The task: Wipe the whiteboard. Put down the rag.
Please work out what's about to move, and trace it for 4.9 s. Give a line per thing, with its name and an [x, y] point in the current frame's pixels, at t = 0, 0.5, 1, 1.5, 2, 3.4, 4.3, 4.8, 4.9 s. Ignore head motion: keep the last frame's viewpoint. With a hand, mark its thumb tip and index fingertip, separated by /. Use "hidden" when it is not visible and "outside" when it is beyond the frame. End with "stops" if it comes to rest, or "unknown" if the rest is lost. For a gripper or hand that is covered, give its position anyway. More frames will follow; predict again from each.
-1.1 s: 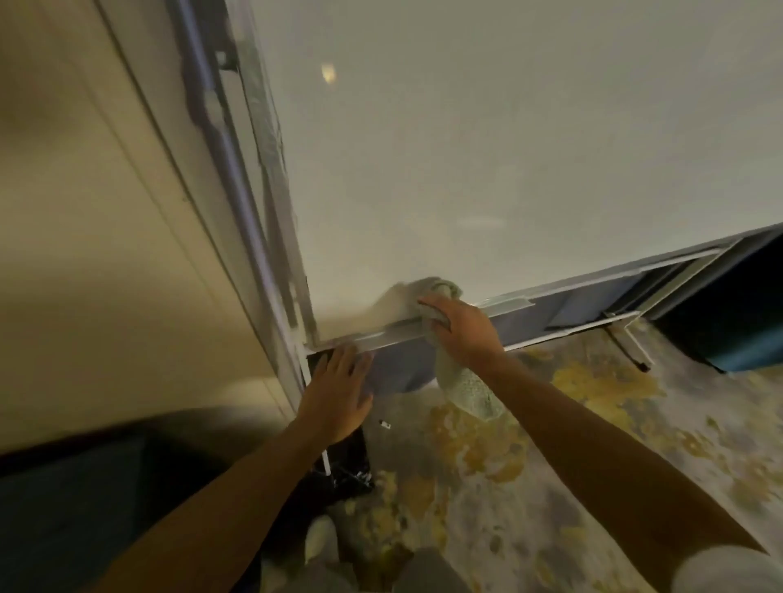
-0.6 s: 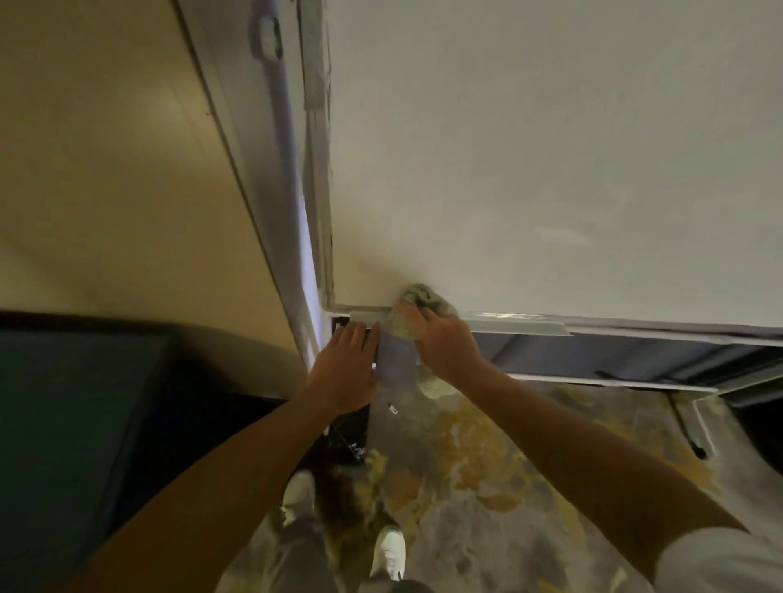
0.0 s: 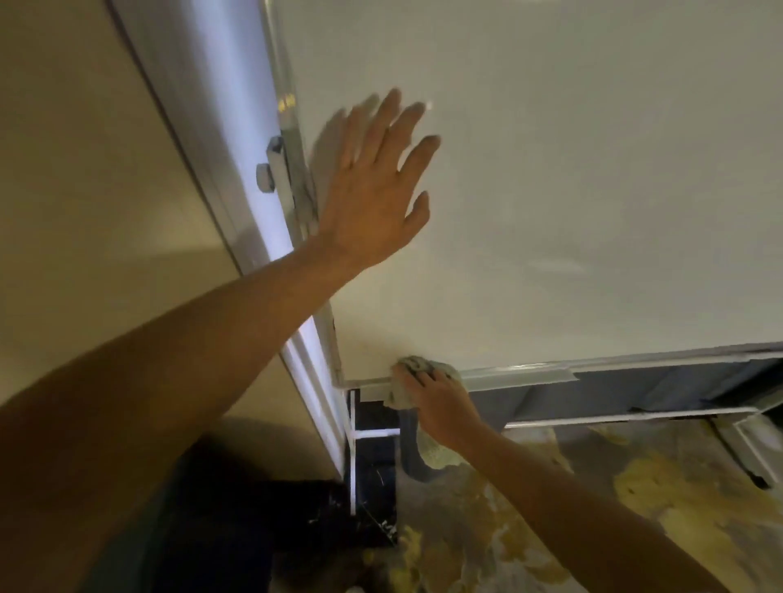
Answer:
gray-green rag: [426, 397] [421, 391] [395, 386] [409, 392] [436, 387] [646, 388] outside outside outside
left hand: [418, 188]/[422, 138] [479, 150]/[482, 67] [468, 128]/[479, 34] [478, 124]/[487, 36] [480, 123]/[489, 35] [542, 174]/[546, 98] outside outside outside
right hand: [422, 400]/[400, 364] [403, 403]/[396, 372] [389, 407]/[378, 384] [389, 399]/[389, 375] [409, 384]/[418, 383] [690, 321]/[668, 342] outside outside outside

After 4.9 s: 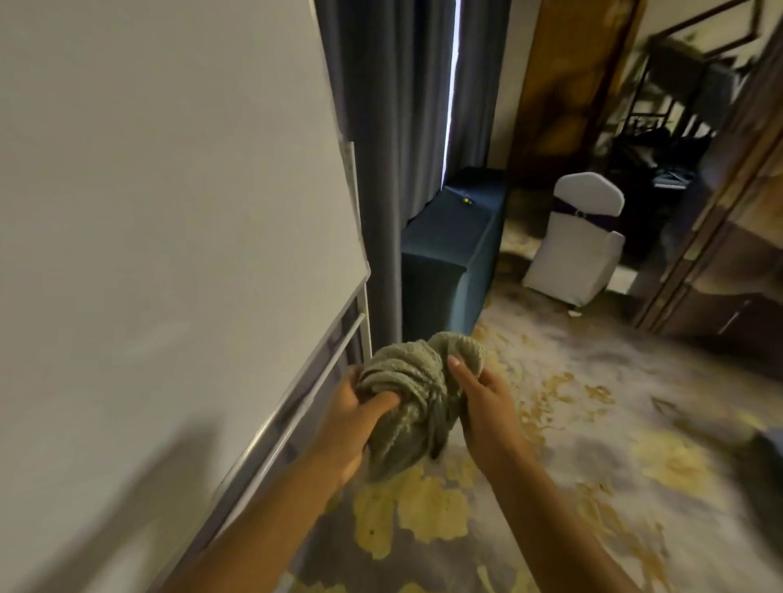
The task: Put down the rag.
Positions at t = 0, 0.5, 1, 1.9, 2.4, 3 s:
gray-green rag: [412, 397] [489, 286] [498, 235] [482, 198] [447, 224] [442, 238]
left hand: [406, 395]/[388, 364] [458, 279]/[469, 265] [476, 219]/[480, 204] [468, 180]/[467, 177] [434, 213]/[433, 232] [454, 253]/[441, 248]
right hand: [450, 360]/[437, 358] [531, 252]/[506, 268] [501, 217]/[493, 222] [496, 188]/[477, 201] [454, 218]/[453, 216] [446, 235]/[439, 234]

